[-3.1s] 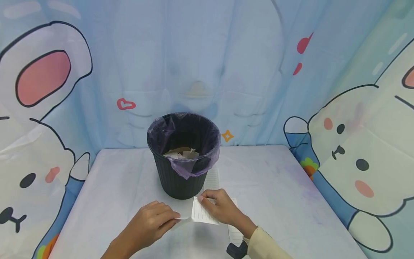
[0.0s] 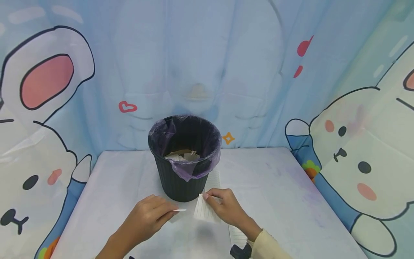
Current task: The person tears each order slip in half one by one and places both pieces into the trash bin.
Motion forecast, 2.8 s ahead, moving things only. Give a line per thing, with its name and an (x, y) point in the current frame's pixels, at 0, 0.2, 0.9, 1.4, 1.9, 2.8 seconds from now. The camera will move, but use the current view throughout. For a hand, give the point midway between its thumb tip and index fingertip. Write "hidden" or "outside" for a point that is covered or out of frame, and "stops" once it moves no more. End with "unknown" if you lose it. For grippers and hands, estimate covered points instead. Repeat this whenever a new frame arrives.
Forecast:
white lined order slip: (202, 211) (203, 206) (210, 155) (204, 137) (197, 138) hidden
left hand: (190, 208) (186, 195) (175, 153) (178, 136) (183, 138) (182, 143)
right hand: (215, 195) (216, 191) (226, 143) (220, 124) (212, 127) (232, 124)

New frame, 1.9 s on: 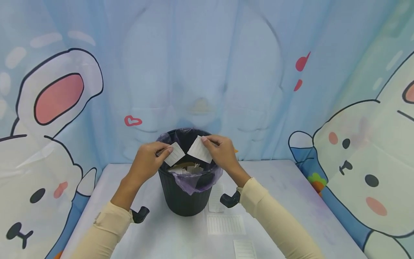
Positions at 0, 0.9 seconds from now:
right hand: (214, 138) (234, 136)

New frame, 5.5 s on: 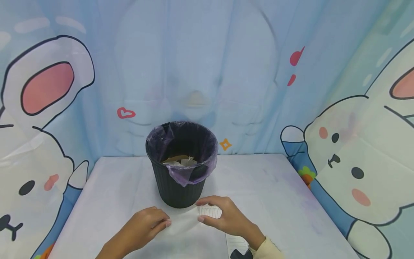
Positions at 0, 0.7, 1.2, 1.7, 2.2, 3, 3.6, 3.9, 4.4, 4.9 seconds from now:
white lined order slip: (180, 220) (178, 227) (177, 226) (178, 226) (177, 227) (180, 230) stops
right hand: (209, 208) (193, 224) (194, 225) (194, 227) (194, 226) (197, 223) stops

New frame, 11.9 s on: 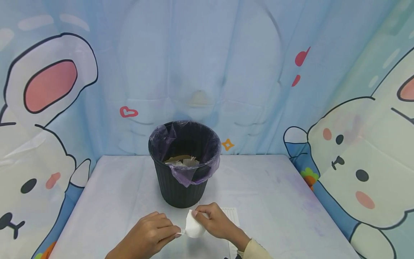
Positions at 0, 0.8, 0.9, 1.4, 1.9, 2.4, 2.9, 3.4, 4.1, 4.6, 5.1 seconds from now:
white lined order slip: (191, 227) (192, 227) (192, 227) (192, 226) (192, 225) (193, 224) (194, 224) (196, 223) (197, 223) (203, 204) (205, 177)
left hand: (193, 231) (193, 232) (193, 232) (194, 233) (193, 234) (194, 233) (194, 233) (194, 234) (193, 229) (189, 198) (187, 166)
right hand: (205, 214) (206, 213) (206, 213) (206, 214) (206, 213) (207, 213) (207, 213) (210, 213) (211, 212) (218, 198) (218, 172)

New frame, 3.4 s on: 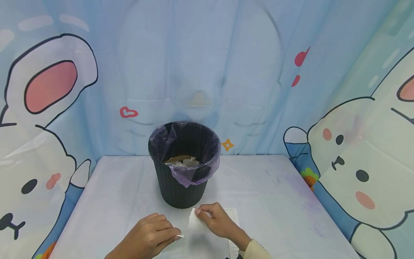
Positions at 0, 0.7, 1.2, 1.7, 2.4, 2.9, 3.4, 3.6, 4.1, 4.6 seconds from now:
white lined order slip: (195, 224) (197, 223) (203, 204) (204, 178) (196, 146) (176, 152) (180, 160) (180, 160) hidden hidden
left hand: (194, 234) (193, 229) (189, 199) (187, 166) (181, 141) (186, 143) (188, 146) (188, 147) (184, 156) (173, 184)
right hand: (210, 213) (211, 212) (218, 198) (218, 172) (210, 140) (207, 140) (215, 138) (218, 139) (234, 149) (238, 196)

